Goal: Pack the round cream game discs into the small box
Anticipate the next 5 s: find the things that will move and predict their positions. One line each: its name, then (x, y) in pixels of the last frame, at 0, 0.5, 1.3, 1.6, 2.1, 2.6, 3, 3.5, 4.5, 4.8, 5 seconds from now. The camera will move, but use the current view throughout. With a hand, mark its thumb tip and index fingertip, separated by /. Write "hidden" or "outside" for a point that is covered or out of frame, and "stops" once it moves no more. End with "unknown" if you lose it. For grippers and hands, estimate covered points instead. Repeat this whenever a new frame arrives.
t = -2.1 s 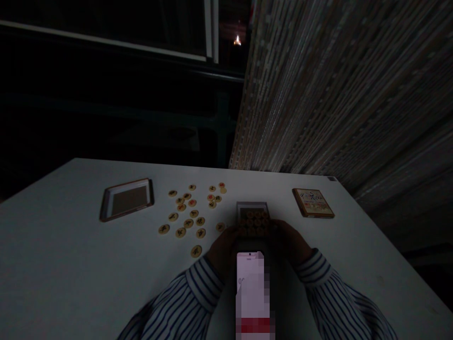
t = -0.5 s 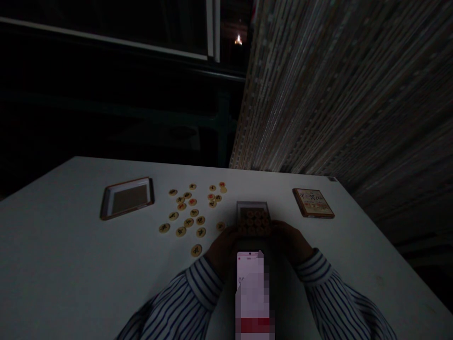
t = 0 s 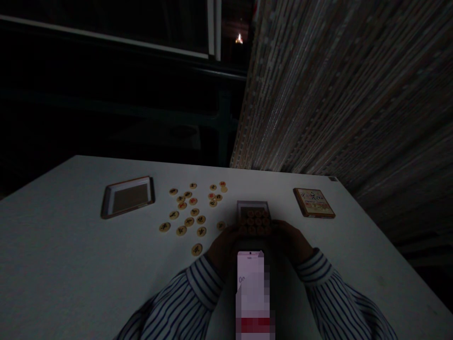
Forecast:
left hand: (241, 240)/(248, 233) (241, 241)/(248, 233) (244, 240)/(250, 232) (244, 242)/(249, 242) (237, 244)/(245, 243) (192, 216)/(199, 209) (158, 193)/(164, 190) (168, 201)/(176, 196) (166, 203)/(171, 196) (172, 200)/(176, 195) (181, 200)/(186, 197)
right hand: (273, 236)/(267, 229) (273, 235)/(269, 228) (275, 234)/(268, 226) (279, 229)/(273, 224) (280, 225)/(275, 219) (260, 211)/(255, 206) (232, 200)/(229, 196) (212, 187)/(210, 186) (190, 201)/(190, 198) (188, 201)/(187, 196) (188, 204)/(188, 196)

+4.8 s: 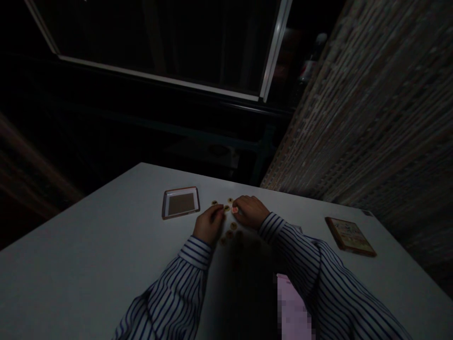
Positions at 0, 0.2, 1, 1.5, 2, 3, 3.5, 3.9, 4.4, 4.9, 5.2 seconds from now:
cream game disc with red character: (235, 210) (237, 211) (276, 219) hidden hidden (267, 203) hidden hidden hidden hidden hidden
left hand: (224, 211)/(224, 206) (234, 211)/(234, 209) (280, 220)/(276, 218) (296, 235)/(291, 233) (297, 232)/(292, 230) (274, 203)/(268, 200) (298, 218)/(300, 218) (297, 220)/(297, 221) (283, 207)/(281, 208) (287, 216)/(286, 215) (289, 218)/(289, 218)
right hand: (235, 213)/(233, 208) (237, 216)/(237, 209) (278, 225)/(274, 217) (300, 235)/(292, 230) (309, 231)/(302, 229) (299, 221)/(292, 215) (301, 221)/(293, 218) (301, 223)/(294, 220) (299, 222)/(295, 220) (295, 219)/(291, 217) (297, 220)/(289, 217)

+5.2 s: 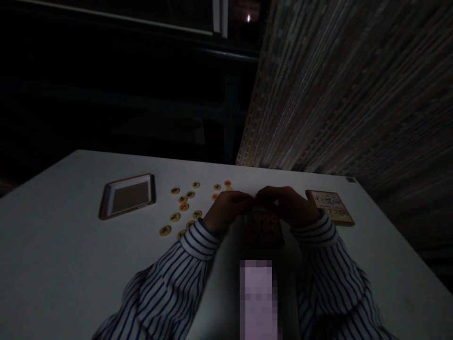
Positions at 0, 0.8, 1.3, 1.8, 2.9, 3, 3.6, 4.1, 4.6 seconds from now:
left hand: (255, 203)/(256, 203) (246, 204)/(247, 199) (242, 206)/(244, 206) (241, 206)/(243, 205) (239, 206)/(241, 203) (240, 206)/(241, 203) (240, 206)/(241, 203) (236, 204)/(238, 201) (224, 190)/(226, 188)
right hand: (264, 204)/(256, 201) (257, 211)/(254, 208) (251, 216)/(251, 215) (250, 217)/(253, 217) (252, 219)/(254, 218) (252, 219)/(255, 219) (251, 219)/(254, 218) (254, 215)/(256, 215) (259, 203)/(259, 204)

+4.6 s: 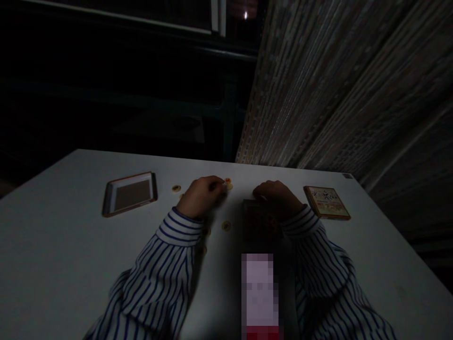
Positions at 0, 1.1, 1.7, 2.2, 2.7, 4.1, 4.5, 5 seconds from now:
cream game disc with red character: (215, 194) (215, 194) (214, 194) (214, 195) (213, 192) (233, 187) (237, 190) (240, 189)
left hand: (225, 186)/(226, 185) (205, 194)/(210, 190) (209, 196)/(210, 199) (210, 197)/(212, 198) (210, 196)/(213, 197) (234, 186)/(235, 184) (238, 188)/(239, 189) (239, 187)/(243, 183)
right hand: (259, 198)/(258, 199) (227, 194)/(224, 190) (217, 196)/(219, 193) (214, 195)/(219, 193) (214, 194)/(220, 191) (236, 193)/(237, 186) (238, 196)/(240, 190) (240, 194)/(240, 187)

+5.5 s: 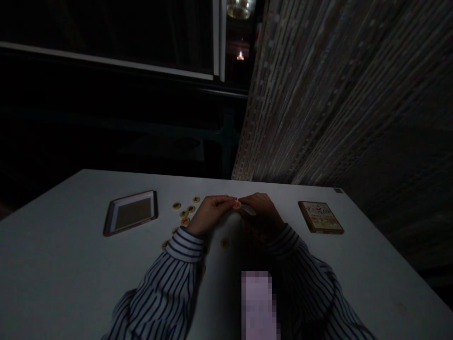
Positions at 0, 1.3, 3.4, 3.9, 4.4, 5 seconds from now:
right hand: (237, 211)/(238, 203) (241, 212)/(240, 205) (246, 220)/(251, 221) (246, 220)/(251, 222) (246, 222)/(252, 223) (248, 225)/(249, 225)

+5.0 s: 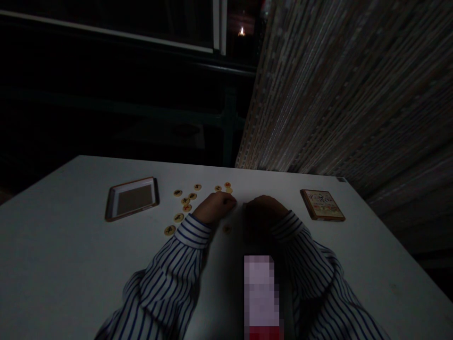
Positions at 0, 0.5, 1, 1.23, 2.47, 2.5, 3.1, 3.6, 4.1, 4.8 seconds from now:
left hand: (235, 203)/(237, 206) (235, 204)/(237, 205) (235, 203)/(237, 206) (235, 203)/(236, 206) (199, 176)/(201, 174) (199, 176)/(201, 174) (207, 182)/(209, 179) (216, 189)/(220, 187) stops
right hand: (250, 212)/(251, 212) (249, 210)/(252, 212) (250, 210)/(252, 210) (253, 211)/(253, 209) (267, 195)/(262, 189) (267, 195)/(262, 189) (261, 195)/(257, 190) (237, 191)/(237, 187) (228, 193)/(230, 188) (227, 188)/(228, 188)

